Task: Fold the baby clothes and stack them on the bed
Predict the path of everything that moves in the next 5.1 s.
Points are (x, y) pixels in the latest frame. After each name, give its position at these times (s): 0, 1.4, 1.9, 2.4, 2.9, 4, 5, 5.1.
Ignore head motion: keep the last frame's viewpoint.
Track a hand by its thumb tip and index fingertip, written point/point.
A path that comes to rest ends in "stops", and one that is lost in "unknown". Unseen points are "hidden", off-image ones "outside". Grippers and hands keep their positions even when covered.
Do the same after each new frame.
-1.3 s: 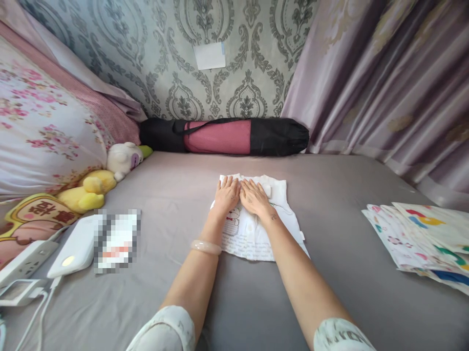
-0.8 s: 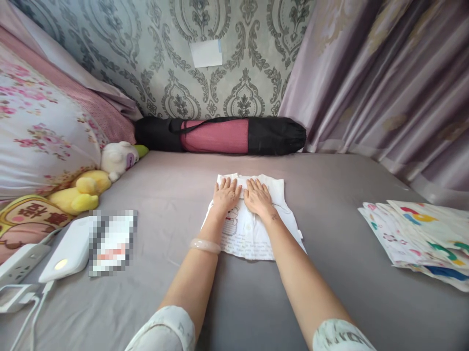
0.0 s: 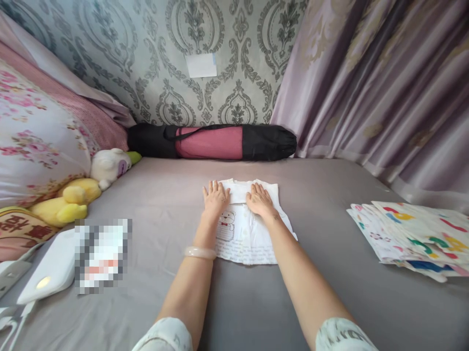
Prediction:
left hand: (228, 190)/(221, 183) (209, 187)/(211, 185) (203, 186)/(206, 185) (207, 184)/(208, 181) (230, 194)/(234, 186) (242, 196)/(232, 187) (238, 248)/(232, 229) (235, 248)/(230, 228)
right hand: (249, 192)/(253, 184) (227, 187)/(227, 181) (216, 190)/(218, 181) (214, 188)/(215, 179) (238, 192)/(237, 185) (249, 230)/(250, 213) (241, 250)/(244, 228) (248, 248)/(248, 226)

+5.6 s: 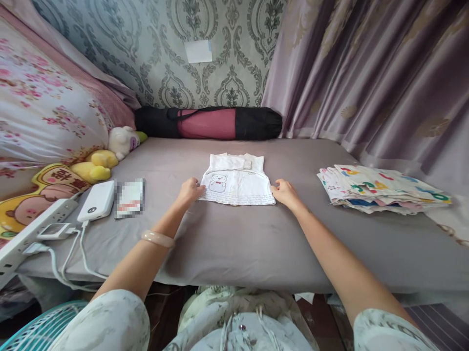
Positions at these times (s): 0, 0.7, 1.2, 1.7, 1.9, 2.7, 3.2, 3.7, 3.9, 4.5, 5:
white baby shirt: (236, 179) (236, 180) (236, 179) (236, 166) stops
left hand: (203, 187)/(198, 184) (202, 192)/(207, 184) (207, 187)/(207, 186) (212, 159)/(213, 159) (212, 154)/(214, 153) (209, 156)/(208, 157) (235, 161)/(234, 157) (235, 162)/(233, 158) (234, 160)/(233, 155) (235, 163)/(233, 158) (228, 161)/(224, 157)
right hand: (273, 187)/(275, 183) (273, 195)/(263, 194) (266, 191)/(260, 190) (263, 165)/(257, 161) (263, 161)/(257, 155) (267, 159)/(269, 159) (236, 163)/(235, 156) (238, 163)/(236, 157) (239, 160)/(240, 154) (241, 162)/(240, 156) (244, 161)/(247, 157)

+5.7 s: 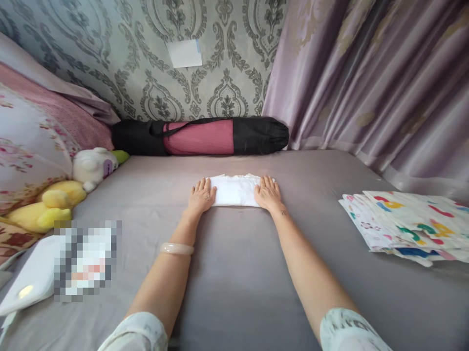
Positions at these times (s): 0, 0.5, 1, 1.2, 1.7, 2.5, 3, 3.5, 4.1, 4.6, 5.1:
left hand: (214, 188)/(208, 180) (214, 186)/(212, 179) (208, 186)/(210, 179) (205, 185)/(209, 179) (201, 187)/(208, 181) (198, 185)/(206, 181) (195, 185)/(202, 180) (193, 185)/(200, 180) (188, 176)/(188, 174) (195, 174)/(197, 171) (231, 190)/(230, 182)
right hand: (258, 186)/(262, 178) (256, 184)/(262, 175) (257, 185)/(262, 178) (250, 182)/(253, 175) (244, 185)/(246, 179) (226, 184)/(230, 176) (217, 186)/(223, 177) (205, 186)/(211, 178) (197, 190)/(201, 177) (207, 184)/(209, 174) (235, 187)/(235, 178)

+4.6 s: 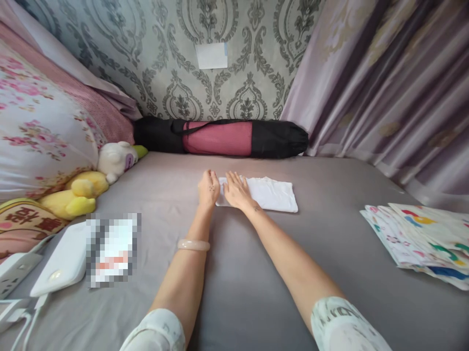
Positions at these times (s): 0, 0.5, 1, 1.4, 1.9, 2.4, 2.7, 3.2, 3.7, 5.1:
white baby shirt: (256, 193) (256, 193) (256, 193) (256, 193) (258, 194) (268, 186) (271, 210) (264, 230) stops
left hand: (215, 174)/(216, 171) (249, 192)/(248, 184) (242, 190)/(239, 182) (238, 183)/(236, 179) (233, 182)/(232, 181) (234, 175)/(235, 172) (226, 208)/(234, 201) (209, 246)/(228, 240) (256, 221)/(254, 208) (249, 217)/(242, 207)
right hand: (226, 184)/(227, 174) (253, 189)/(252, 181) (264, 187)/(265, 180) (274, 185)/(273, 181) (277, 187)/(275, 184) (297, 180)/(293, 177) (310, 212)/(298, 208) (319, 250)/(292, 242) (266, 224)/(262, 207) (269, 220)/(266, 206)

